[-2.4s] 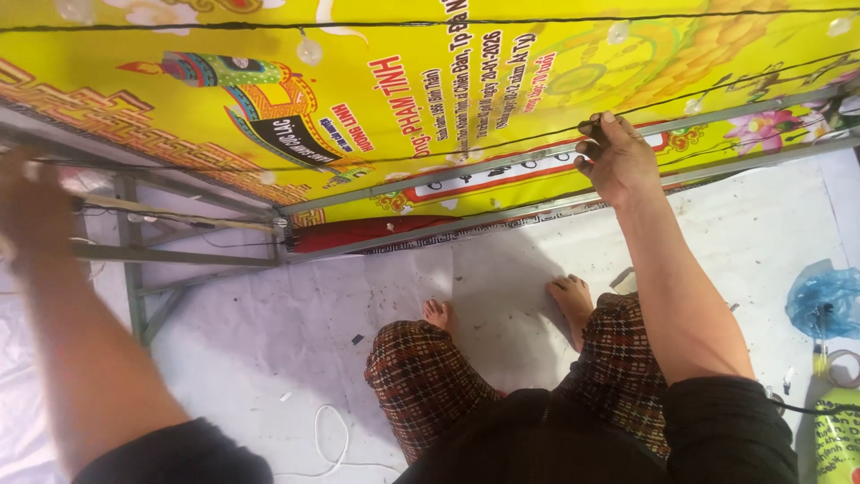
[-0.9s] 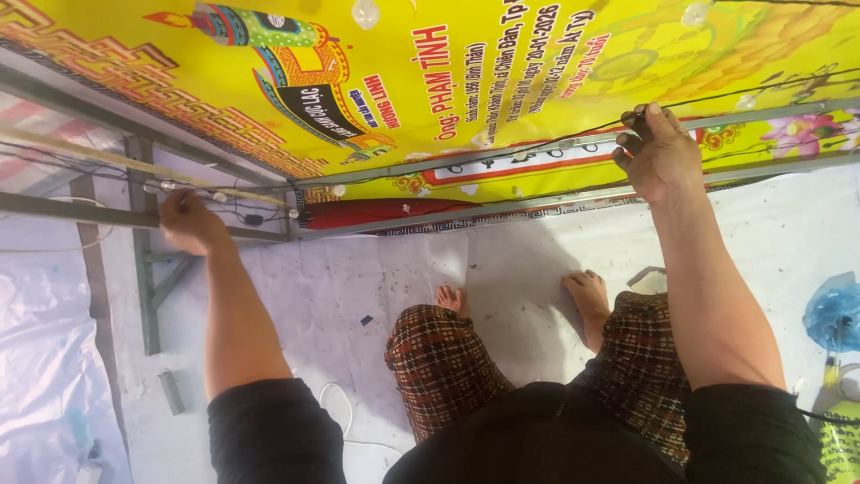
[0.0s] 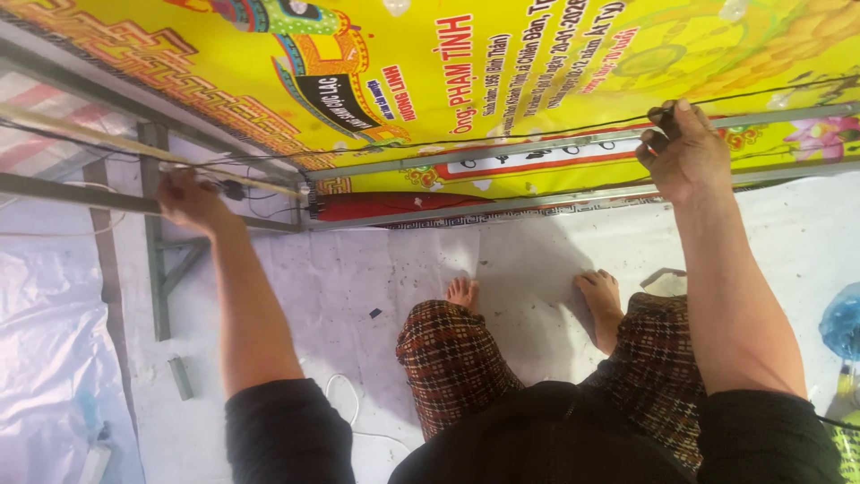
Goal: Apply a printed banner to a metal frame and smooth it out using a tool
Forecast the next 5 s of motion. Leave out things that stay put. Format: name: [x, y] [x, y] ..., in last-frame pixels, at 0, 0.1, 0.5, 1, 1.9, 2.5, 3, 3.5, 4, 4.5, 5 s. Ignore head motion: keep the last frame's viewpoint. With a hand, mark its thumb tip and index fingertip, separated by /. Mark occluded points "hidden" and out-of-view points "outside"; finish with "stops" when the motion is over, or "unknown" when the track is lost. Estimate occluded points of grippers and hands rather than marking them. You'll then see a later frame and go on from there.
black string-light wire: [648, 118] [650, 118] [652, 116] [671, 119] [556, 136] [480, 134] [406, 131] [312, 140] [299, 158] [269, 147] [240, 145]
left hand: [172, 171]/[177, 169] [185, 184]/[187, 180] [170, 198]/[167, 202] [164, 194]/[104, 220] [533, 201]/[528, 157] [391, 150]/[401, 147] [377, 141]/[384, 145] [277, 177]/[287, 163] [151, 197]/[157, 188] [223, 199]/[231, 193] [212, 190]/[216, 183]
right hand: [682, 99]/[673, 111] [684, 98]/[676, 113] [690, 100]/[685, 110] [706, 104]/[695, 112] [586, 127]/[573, 135] [577, 109]/[566, 114] [405, 148]/[431, 114] [316, 140]/[315, 139] [246, 157]/[263, 138] [178, 146]/[168, 163] [151, 150]/[160, 171]

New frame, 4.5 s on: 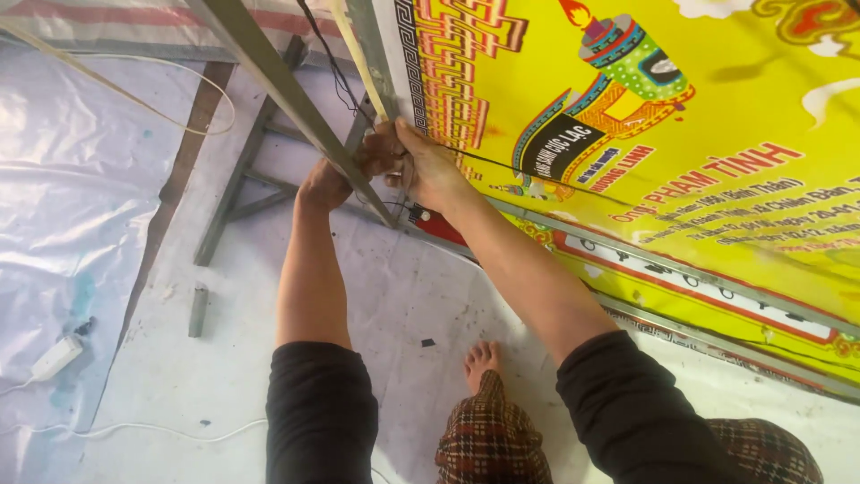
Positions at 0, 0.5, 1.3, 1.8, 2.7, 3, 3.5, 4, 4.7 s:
black string-light wire: [450, 149] [437, 138] [427, 135] [429, 137] [358, 175] [342, 146] [345, 106] [391, 148] [413, 171]
left hand: [361, 169]/[369, 167] [368, 160]/[375, 156] [367, 158]/[370, 133] [373, 159]/[383, 137] [323, 137]/[336, 113] [322, 107]/[327, 95] [336, 98]/[331, 61] [282, 142]/[286, 134] [390, 171]/[393, 170]
right hand: [399, 117]/[379, 127] [383, 110]/[372, 131] [379, 111]/[370, 121] [385, 105]/[366, 104] [370, 181]/[377, 153] [364, 168]/[359, 167] [340, 124]/[335, 72] [379, 173]/[381, 135] [503, 280]/[513, 266]

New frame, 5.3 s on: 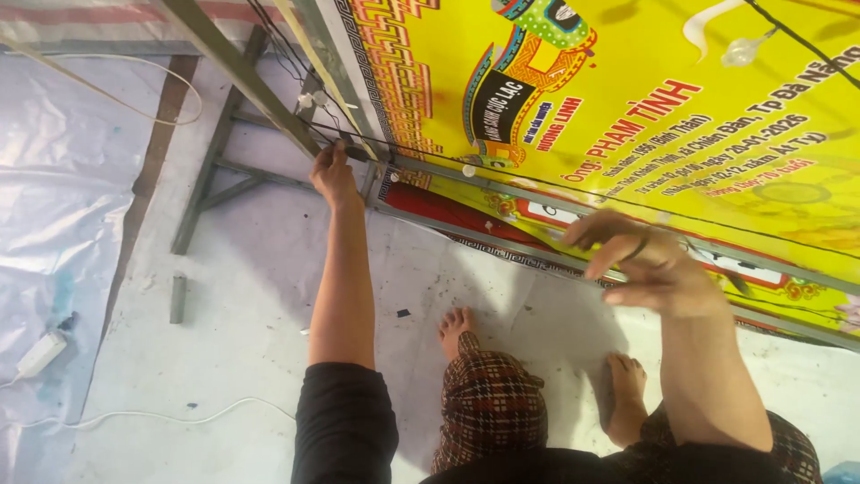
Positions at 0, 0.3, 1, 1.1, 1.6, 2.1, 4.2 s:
left hand: [338, 144]/[342, 145] [342, 146]/[343, 147] [333, 140]/[326, 136] [328, 143]/[321, 134] [337, 168]/[308, 170] [457, 309]/[465, 321] [356, 133]/[372, 143]
right hand: [607, 298]/[591, 279] [547, 286]/[524, 263] [537, 265]/[527, 245] [551, 273]/[539, 251] [744, 375]/[727, 325] outside unknown

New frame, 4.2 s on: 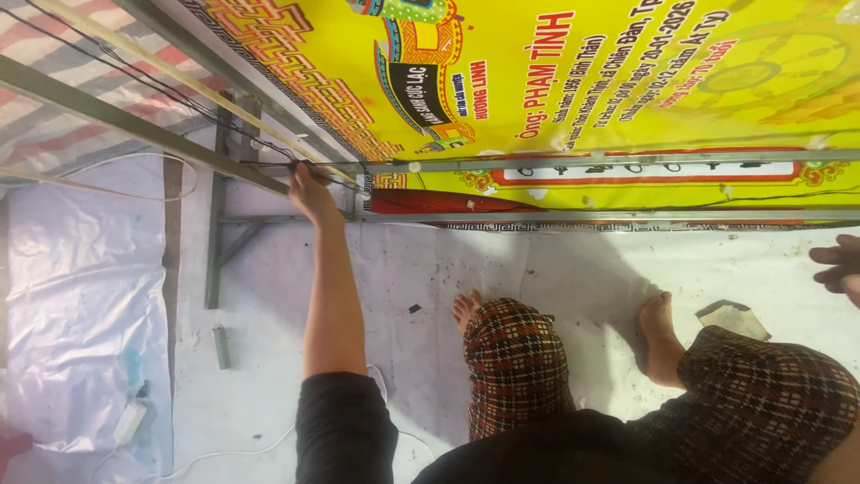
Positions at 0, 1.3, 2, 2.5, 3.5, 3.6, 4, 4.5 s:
black string-light wire: [322, 165] [298, 172] [291, 159] [299, 156] [307, 180] [308, 178] [302, 187] [267, 190]
left hand: [302, 171]/[318, 174] [328, 191]/[332, 193] [285, 162]/[291, 160] [295, 165]/[290, 173] [305, 189]/[305, 186] [305, 191]/[305, 187] [303, 194]/[303, 189] [290, 195]/[287, 196]

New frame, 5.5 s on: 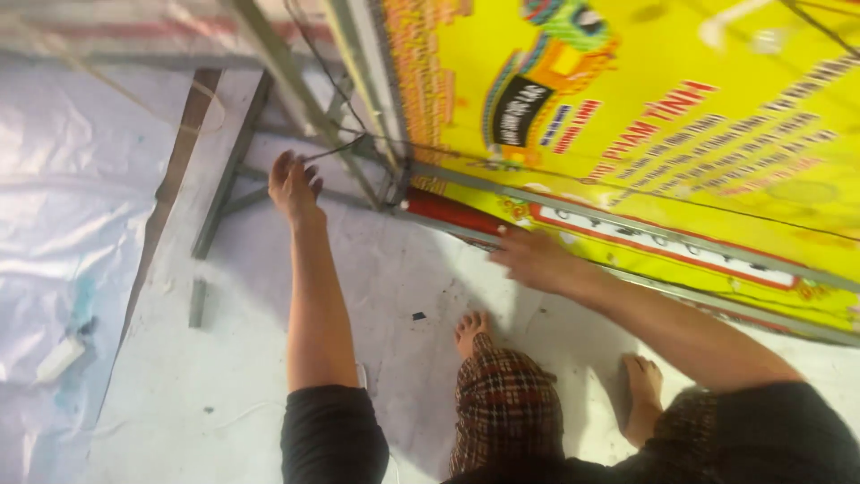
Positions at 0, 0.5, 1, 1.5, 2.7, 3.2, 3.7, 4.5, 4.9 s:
brown sandpaper sheet: hidden [744, 412] [744, 412] [701, 391] [796, 330] [786, 303] [838, 312] outside outside
left hand: [295, 162]/[284, 159] [423, 154]/[370, 141] [591, 186]/[590, 155] [557, 225]/[561, 203] [728, 323]/[726, 312] [725, 283]/[732, 275] [789, 290]/[805, 280] outside outside
right hand: [505, 273]/[499, 262] [757, 365]/[758, 339] [713, 463]/[736, 478] [667, 415]/[669, 403] [848, 340]/[855, 329] [836, 335]/[831, 301] outside outside outside

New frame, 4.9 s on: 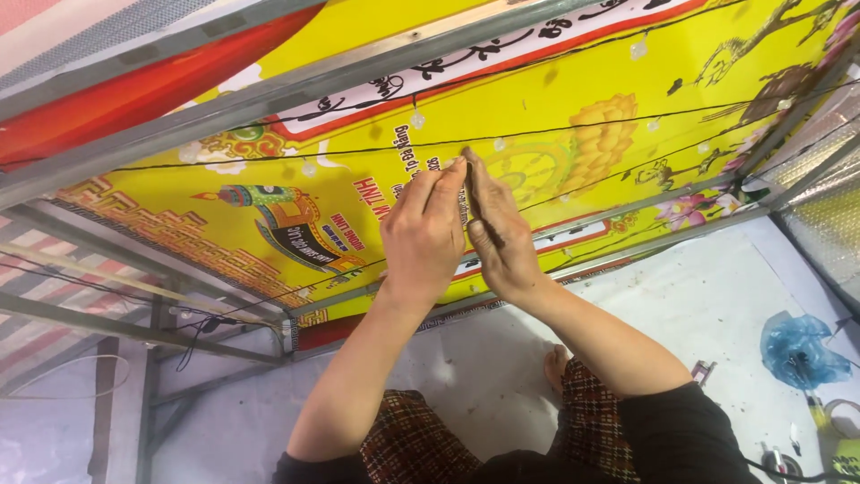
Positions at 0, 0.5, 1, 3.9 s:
brown sandpaper sheet: [470, 188] [632, 9] [552, 7] hidden
left hand: [453, 183]/[462, 165] [243, 44]/[234, 24] [230, 50]/[236, 85] [418, 45]/[401, 51]
right hand: [471, 221]/[472, 163] [605, 41]/outside outside unknown

